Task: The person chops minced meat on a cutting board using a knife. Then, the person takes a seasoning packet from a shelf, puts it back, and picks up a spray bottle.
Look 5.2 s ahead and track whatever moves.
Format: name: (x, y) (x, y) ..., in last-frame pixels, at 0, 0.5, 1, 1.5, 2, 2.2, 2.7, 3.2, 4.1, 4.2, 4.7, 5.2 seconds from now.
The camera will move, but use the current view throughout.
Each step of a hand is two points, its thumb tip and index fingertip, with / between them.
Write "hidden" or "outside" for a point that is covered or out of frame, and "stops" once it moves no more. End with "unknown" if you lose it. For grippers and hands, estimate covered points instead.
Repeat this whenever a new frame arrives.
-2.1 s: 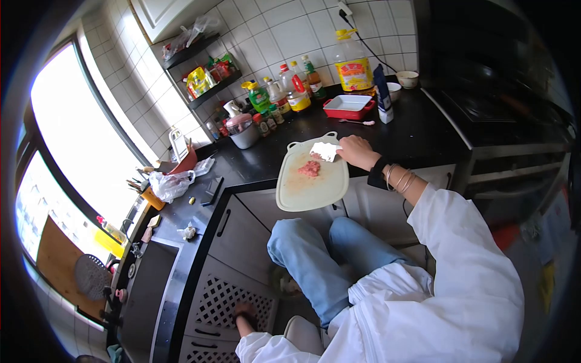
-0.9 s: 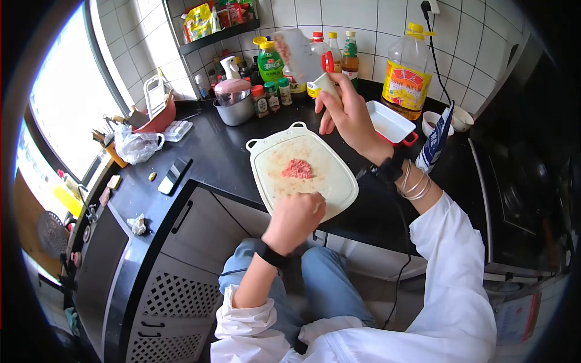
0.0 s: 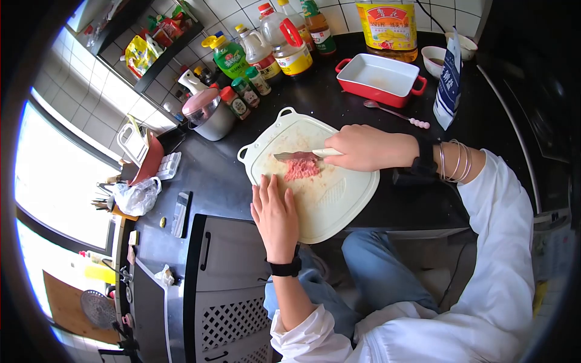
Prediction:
cleaver with cream handle: (310, 155) (295, 135) (311, 157) (300, 132) (315, 150) (316, 156) (310, 163) (304, 156) (305, 175) (307, 176) (312, 186) (316, 174)
left hand: (287, 193)/(269, 179) (255, 198)/(260, 201) (267, 206)/(257, 189) stops
right hand: (325, 158)/(338, 152) (321, 151)/(334, 148) (329, 158)/(344, 151) (325, 148)/(340, 145) (331, 156)/(347, 151) (332, 162)/(347, 155) (329, 166)/(343, 159) (326, 163)/(341, 157) (333, 180)/(341, 169) (336, 183)/(342, 173) (349, 194)/(340, 179) (351, 182)/(349, 175)

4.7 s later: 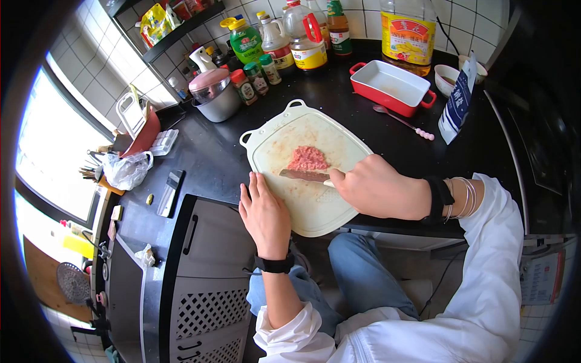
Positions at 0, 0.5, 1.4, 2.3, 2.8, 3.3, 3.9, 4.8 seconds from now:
cleaver with cream handle: (318, 178) (323, 166) (324, 149) (336, 146) (325, 148) (329, 155) (342, 152) (326, 147)
right hand: (354, 191)/(346, 174) (358, 179)/(357, 171) (343, 154)/(357, 153) (354, 150)/(372, 152) (346, 156)/(351, 147) (354, 168)/(358, 158) (367, 157)/(375, 147) (353, 155)/(363, 144)

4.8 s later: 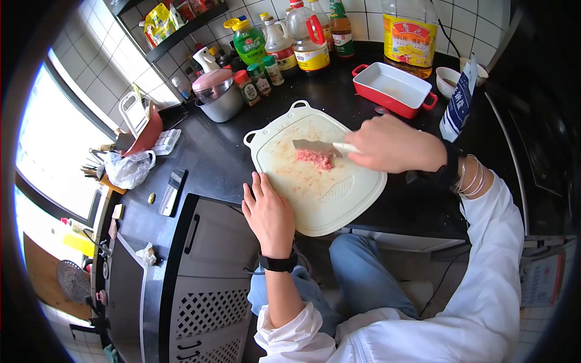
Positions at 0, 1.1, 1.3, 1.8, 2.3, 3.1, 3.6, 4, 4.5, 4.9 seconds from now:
cleaver with cream handle: (329, 147) (318, 123) (324, 151) (323, 149) (316, 116) (328, 153) (333, 140) (329, 150) (328, 102) (333, 148)
right hand: (356, 155)/(365, 145) (340, 151)/(359, 150) (342, 163)/(358, 160) (346, 162)/(359, 158) (339, 143)/(351, 142) (345, 161)/(358, 156) (354, 149)/(365, 146) (347, 158)/(358, 153) (344, 122)/(357, 120) (357, 157)/(363, 152)

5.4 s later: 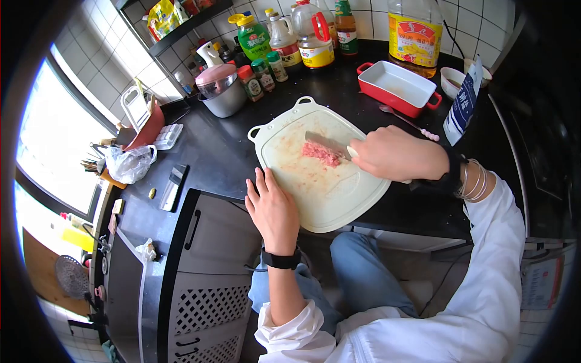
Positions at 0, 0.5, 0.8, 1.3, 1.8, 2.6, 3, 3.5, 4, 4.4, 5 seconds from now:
cleaver with cream handle: (338, 148) (338, 148) (323, 123) (324, 114) (327, 109) (334, 140) (334, 141) (332, 144) (332, 144) (334, 149) (328, 125)
right hand: (359, 159)/(369, 150) (359, 159)/(368, 152) (342, 144)/(353, 137) (344, 137)/(353, 130) (347, 128)/(357, 122) (351, 147)/(362, 141) (349, 154)/(355, 147) (347, 154)/(354, 145) (348, 154)/(357, 146) (351, 162)/(358, 154) (350, 140)/(361, 137)

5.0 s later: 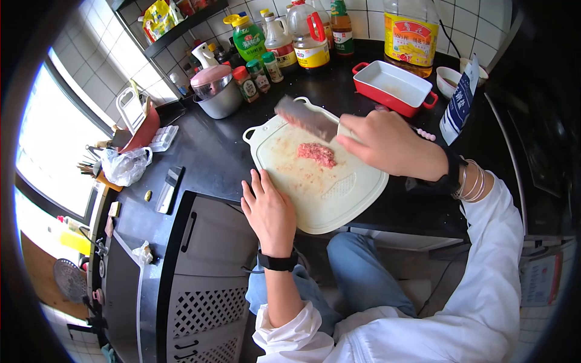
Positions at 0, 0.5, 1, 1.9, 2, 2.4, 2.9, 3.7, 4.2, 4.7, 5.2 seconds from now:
cleaver with cream handle: (323, 125) (333, 160) (325, 213) (329, 154) (327, 150) (325, 149) (330, 143) (325, 132) (326, 136) (333, 143) (332, 148)
right hand: (346, 140)/(356, 137) (348, 126)/(356, 127) (338, 210)/(366, 186) (348, 166)/(359, 162) (347, 161)/(359, 157) (341, 160)/(352, 154) (348, 153)/(355, 146) (345, 145)/(354, 141) (348, 154)/(354, 146) stops

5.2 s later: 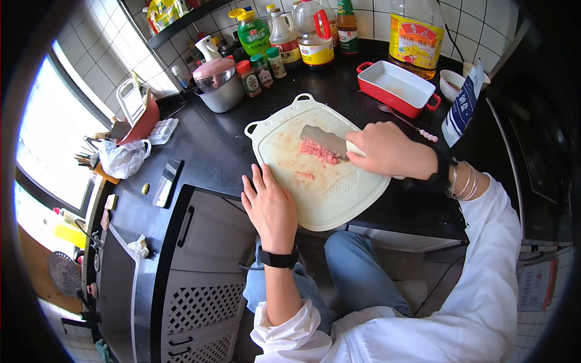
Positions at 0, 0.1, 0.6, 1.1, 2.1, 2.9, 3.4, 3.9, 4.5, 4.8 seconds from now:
cleaver with cream handle: (336, 145) (336, 145) (321, 173) (335, 154) (327, 134) (330, 128) (342, 137) (339, 121) (372, 175) (401, 202)
cream plastic cutting board: (320, 164) (320, 164) (320, 164) (321, 164) hidden (322, 164) (321, 163) (318, 163) (341, 178) (385, 210)
right hand: (354, 153)/(359, 145) (352, 155)/(359, 150) (341, 184)/(345, 172) (348, 162)/(354, 153) (344, 149)/(357, 146) (344, 142)/(360, 145) (365, 143)/(364, 136) (370, 134)/(365, 118) (395, 214)/(385, 171) (410, 244)/(418, 209)

